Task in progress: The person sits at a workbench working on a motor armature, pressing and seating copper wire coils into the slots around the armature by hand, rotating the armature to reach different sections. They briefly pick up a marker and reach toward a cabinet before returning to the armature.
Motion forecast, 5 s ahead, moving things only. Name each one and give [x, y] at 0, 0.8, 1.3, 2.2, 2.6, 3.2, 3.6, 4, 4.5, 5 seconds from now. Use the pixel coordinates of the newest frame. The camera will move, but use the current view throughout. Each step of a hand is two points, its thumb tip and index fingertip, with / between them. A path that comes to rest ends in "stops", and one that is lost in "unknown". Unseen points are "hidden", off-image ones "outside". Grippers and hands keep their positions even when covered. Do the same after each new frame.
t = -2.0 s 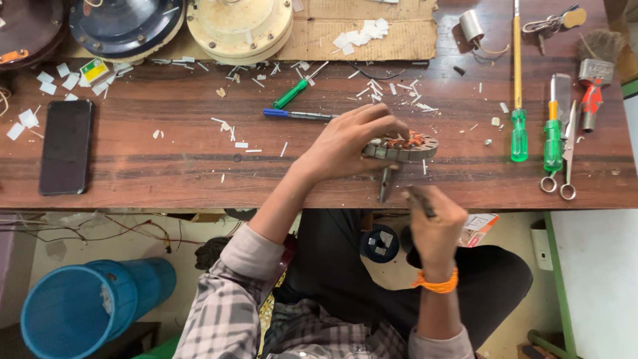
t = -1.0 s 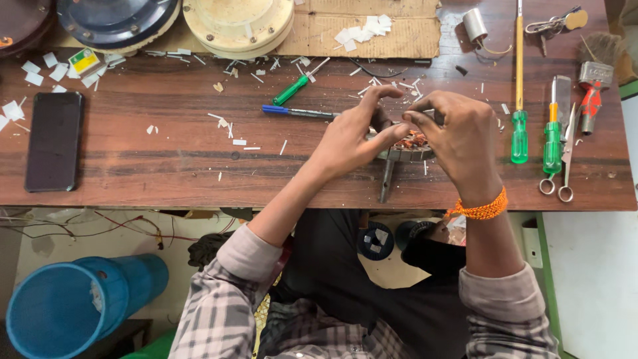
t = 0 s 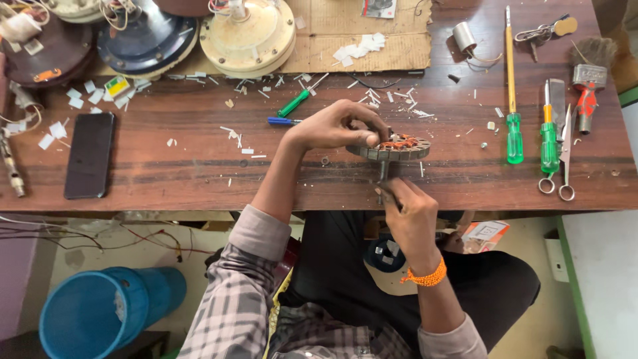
small dark winding tool: [393, 197] [440, 207] [430, 154] [430, 114] [426, 125] [401, 187] [419, 196] [443, 173] [433, 123] [431, 154]
left hand: [378, 148]/[387, 136] [380, 167]/[383, 139] [379, 166]/[382, 139] [393, 175]/[387, 147] [401, 141]/[401, 134] [387, 144]/[396, 135] [393, 175]/[406, 137] [391, 166]/[396, 143] [402, 131]/[397, 127] [390, 143]/[400, 138]
right hand: [381, 188]/[381, 183] [420, 194]/[420, 185] [406, 150]/[408, 142] [406, 114]/[407, 107] [402, 126]/[412, 122] [385, 175]/[386, 169] [410, 186]/[411, 185] [418, 160]/[424, 159] [408, 128]/[415, 122] [400, 154]/[407, 147]

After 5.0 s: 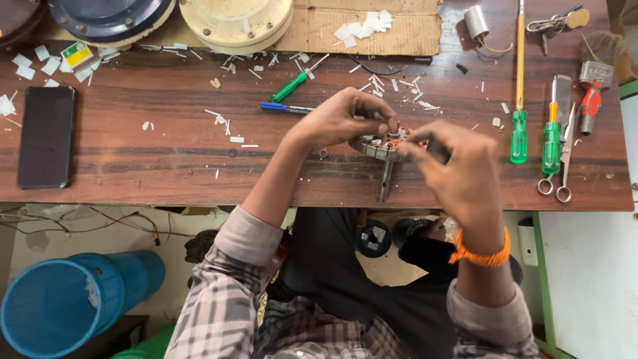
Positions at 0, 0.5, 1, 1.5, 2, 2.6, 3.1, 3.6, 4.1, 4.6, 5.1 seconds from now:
small dark winding tool: [435, 149] [392, 198] [460, 193] [446, 140] [445, 138] [432, 110] [411, 168] [401, 199] [452, 174] [446, 149] [437, 113]
left hand: [390, 132]/[400, 128] [394, 138]/[399, 128] [393, 158]/[402, 132] [391, 159]/[400, 132] [390, 162]/[398, 135] [408, 128]/[393, 114] [384, 138]/[394, 128] [389, 180]/[406, 131] [391, 163]/[404, 135] [391, 163]/[405, 137] [405, 134]/[396, 98]
right hand: [402, 146]/[409, 139] [381, 189]/[383, 186] [436, 179]/[438, 168] [420, 130]/[422, 123] [421, 127]/[427, 122] [410, 105]/[424, 102] [383, 161]/[393, 153] [393, 191]/[396, 189] [426, 160]/[433, 153] [420, 137]/[428, 135] [404, 110]/[419, 107]

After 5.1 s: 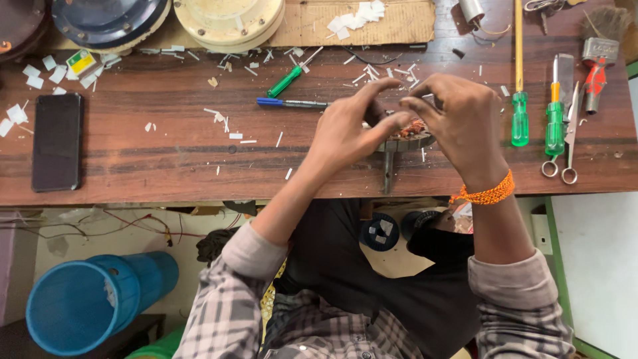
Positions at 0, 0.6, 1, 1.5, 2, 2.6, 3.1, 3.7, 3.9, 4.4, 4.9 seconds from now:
small dark winding tool: [434, 100] [402, 182] [435, 188] [446, 139] [432, 101] [411, 179] [444, 185] [453, 157] [443, 124] [428, 106] [406, 182]
left hand: [403, 123]/[393, 88] [387, 128]/[396, 118] [392, 157]/[407, 120] [389, 151]/[399, 124] [408, 121]/[409, 94] [392, 131]/[393, 118] [389, 158]/[400, 121] [394, 156]/[392, 129] [392, 158]/[391, 130] [409, 123]/[413, 112] [386, 129]/[395, 118]
right hand: [400, 99]/[416, 95] [383, 174]/[387, 168] [415, 177]/[419, 174] [419, 127]/[424, 123] [400, 103]/[414, 93] [392, 168]/[396, 163] [429, 175]/[430, 169] [423, 145]/[429, 139] [420, 119]/[424, 113] [399, 102]/[412, 96] [389, 174]/[391, 166]

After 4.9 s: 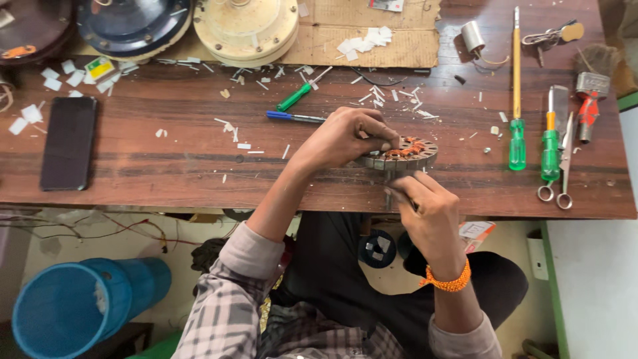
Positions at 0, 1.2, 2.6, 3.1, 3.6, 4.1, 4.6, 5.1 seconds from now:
small dark winding tool: [408, 199] hidden [390, 223] [396, 220] [381, 205] [387, 198] [409, 189] hidden
grey and blue marker pen: [306, 119] [306, 119] [306, 119] [306, 119] [306, 119] [306, 119] [306, 119] [348, 196]
blue marker cap: [279, 116] [279, 116] [279, 116] [279, 116] [279, 116] [279, 116] [279, 116] [306, 195]
left hand: [389, 147]/[399, 137] outside unknown
right hand: [391, 191]/[393, 183] [356, 138]/[354, 129] [382, 215]/[383, 203] [385, 206]/[386, 198] [370, 192]/[366, 184] [376, 187]/[374, 177] [397, 178]/[403, 176] [378, 242]/[385, 208]

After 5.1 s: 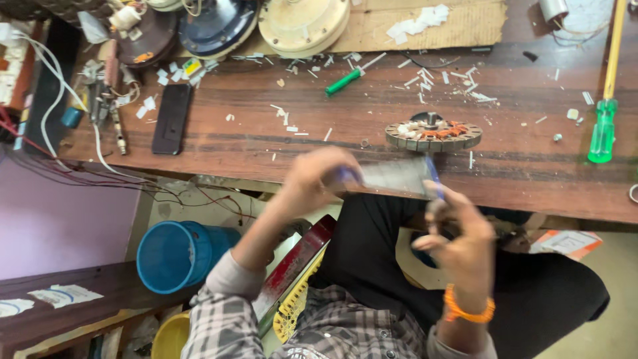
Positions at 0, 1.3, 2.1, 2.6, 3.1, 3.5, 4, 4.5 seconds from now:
motor armature with copper coils: [433, 136] [433, 136] [433, 136] [440, 138] [456, 145] [456, 144] [456, 143] [434, 130]
grey and blue marker pen: [389, 179] hidden [627, 283] [584, 223] [549, 184] [540, 182] [534, 175] [559, 205]
blue marker cap: [347, 176] [371, 304] [369, 142] [387, 120] [412, 141] [412, 142] [414, 138] hidden
left hand: [351, 181]/[353, 167] [362, 315]/[372, 298] [402, 139]/[400, 126] [429, 164]/[432, 124] [455, 175]/[460, 148] [457, 175]/[459, 146] [455, 170]/[460, 145] [386, 144]/[413, 126]
right hand: [421, 231]/[433, 198] [382, 311]/[405, 304] [572, 253]/[591, 233] [507, 196]/[528, 180] [477, 170]/[485, 162] [471, 169]/[477, 160] [476, 164]/[478, 153] [483, 183]/[498, 170]

